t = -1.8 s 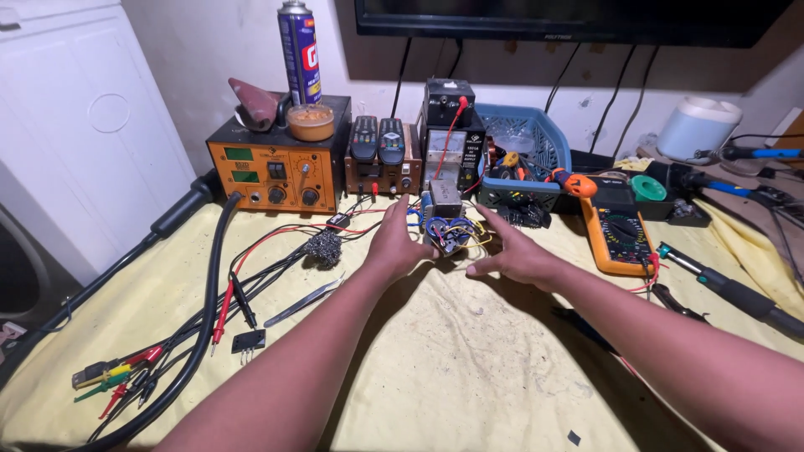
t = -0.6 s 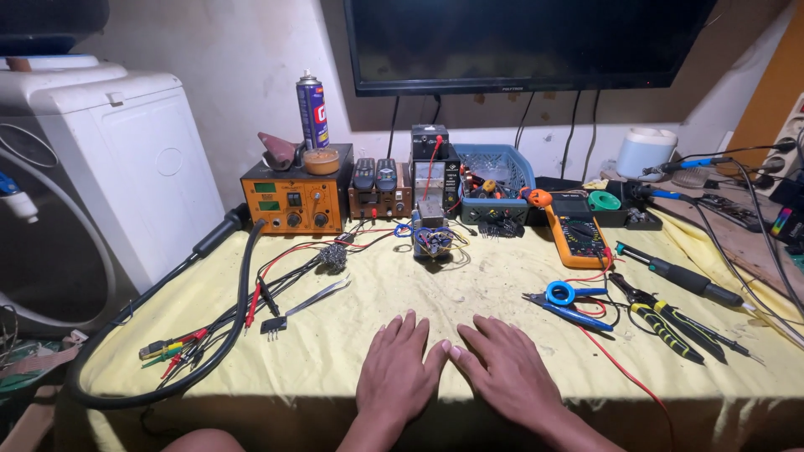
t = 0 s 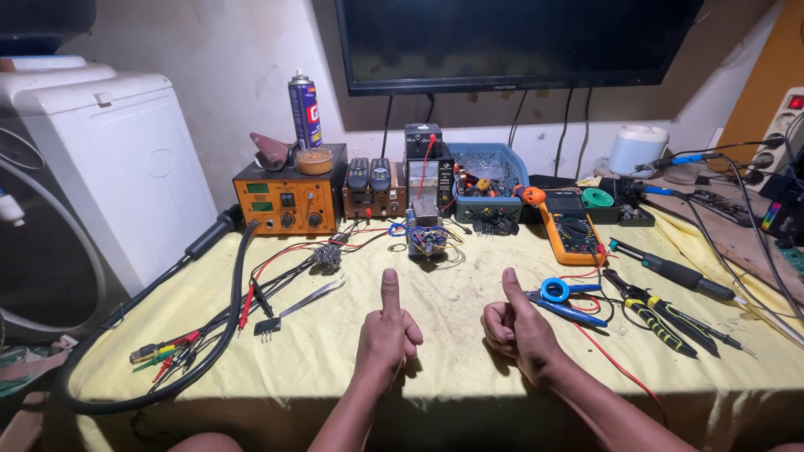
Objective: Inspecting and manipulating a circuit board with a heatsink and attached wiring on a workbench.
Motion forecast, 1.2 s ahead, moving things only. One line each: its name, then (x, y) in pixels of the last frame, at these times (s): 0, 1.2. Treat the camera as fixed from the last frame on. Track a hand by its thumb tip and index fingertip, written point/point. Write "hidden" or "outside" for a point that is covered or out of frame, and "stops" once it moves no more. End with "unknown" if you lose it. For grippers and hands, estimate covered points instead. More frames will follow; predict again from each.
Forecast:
left hand: (388, 273)/(420, 340) (435, 324)/(415, 308)

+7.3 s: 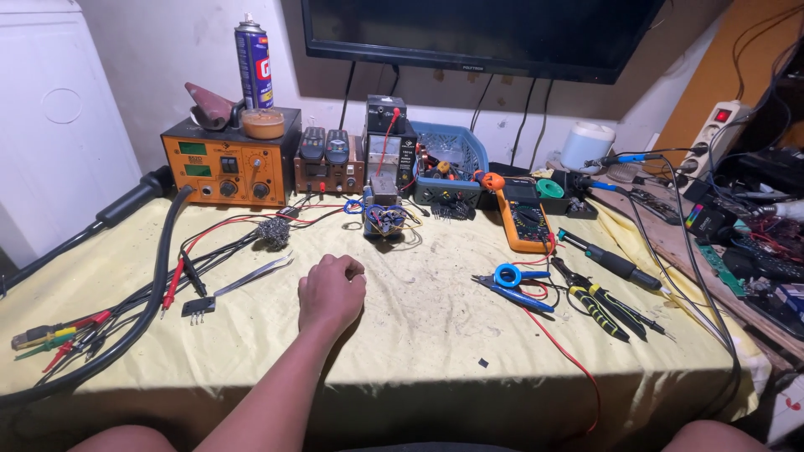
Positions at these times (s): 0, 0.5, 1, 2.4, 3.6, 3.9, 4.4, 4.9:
left hand: (357, 277)/(360, 273) (357, 277)/(360, 274) (362, 277)/(365, 271) (366, 302)/(341, 264) (362, 305)/(346, 286) (362, 305)/(337, 264) (361, 307)/(338, 263) (361, 307)/(345, 286)

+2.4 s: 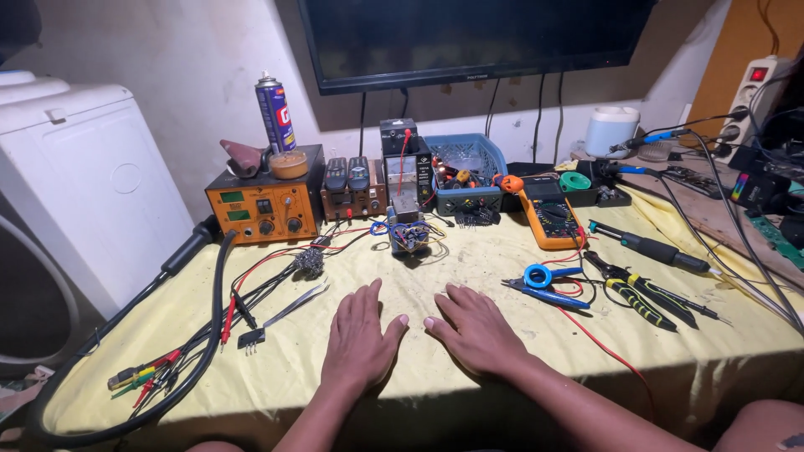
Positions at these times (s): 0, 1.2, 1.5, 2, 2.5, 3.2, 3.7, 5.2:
left hand: (402, 315)/(376, 281) (399, 318)/(383, 302) (399, 318)/(372, 282) (399, 320)/(373, 281) (399, 320)/(382, 302) (399, 321)/(386, 304) (394, 278)/(380, 262) (400, 240)/(393, 228)
right hand: (427, 319)/(435, 296) (429, 321)/(435, 303) (430, 319)/(434, 301) (430, 319)/(434, 301) (430, 318)/(436, 287) (429, 318)/(435, 298) (430, 320)/(434, 301) (440, 287)/(441, 277)

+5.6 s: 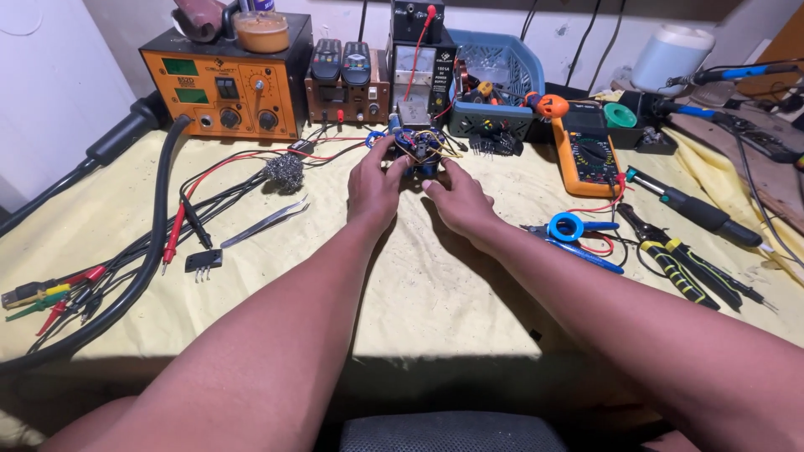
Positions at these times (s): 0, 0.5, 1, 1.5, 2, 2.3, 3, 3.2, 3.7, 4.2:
left hand: (405, 158)/(397, 140) (399, 155)/(394, 153) stops
right hand: (423, 181)/(441, 158) (420, 188)/(441, 157) (420, 187)/(441, 154) (414, 192)/(441, 158) (415, 194)/(442, 158) (415, 198)/(440, 160) (419, 193)/(440, 163) stops

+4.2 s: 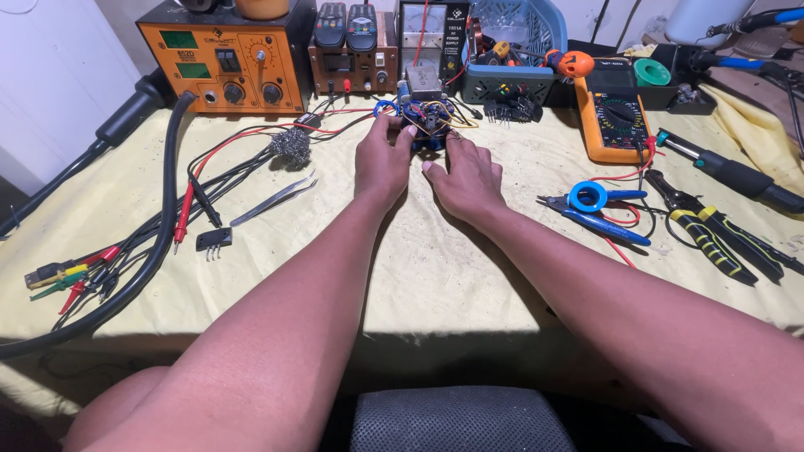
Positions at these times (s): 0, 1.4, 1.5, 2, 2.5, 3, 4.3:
left hand: (409, 126)/(405, 124) (413, 128)/(405, 138) (414, 128)/(407, 140) (412, 132)/(406, 145) (416, 152)/(409, 149) (387, 229)/(385, 204) (384, 249)/(365, 224)
right hand: (427, 164)/(448, 136) (423, 170)/(446, 136) (422, 171)/(447, 137) (427, 163)/(445, 135) (447, 159)/(451, 145) (443, 179)/(443, 168) (447, 252)/(452, 242)

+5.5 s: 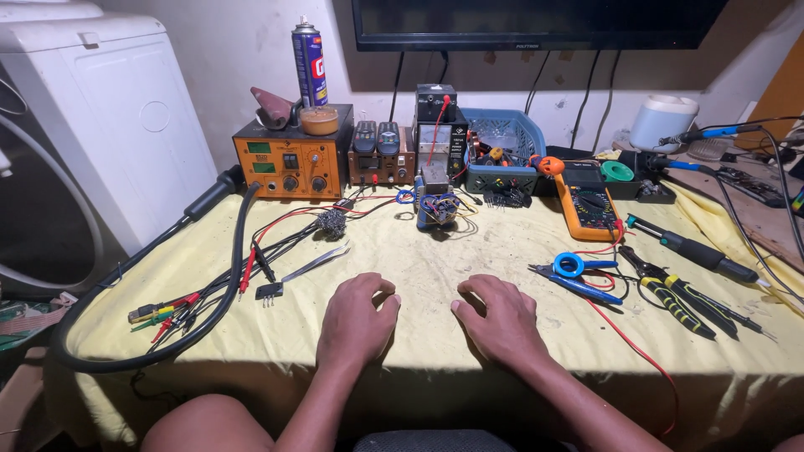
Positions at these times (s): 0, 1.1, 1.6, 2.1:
left hand: (395, 299)/(392, 292) (391, 298)/(392, 292) (405, 294)/(384, 268) (399, 293)/(389, 285)

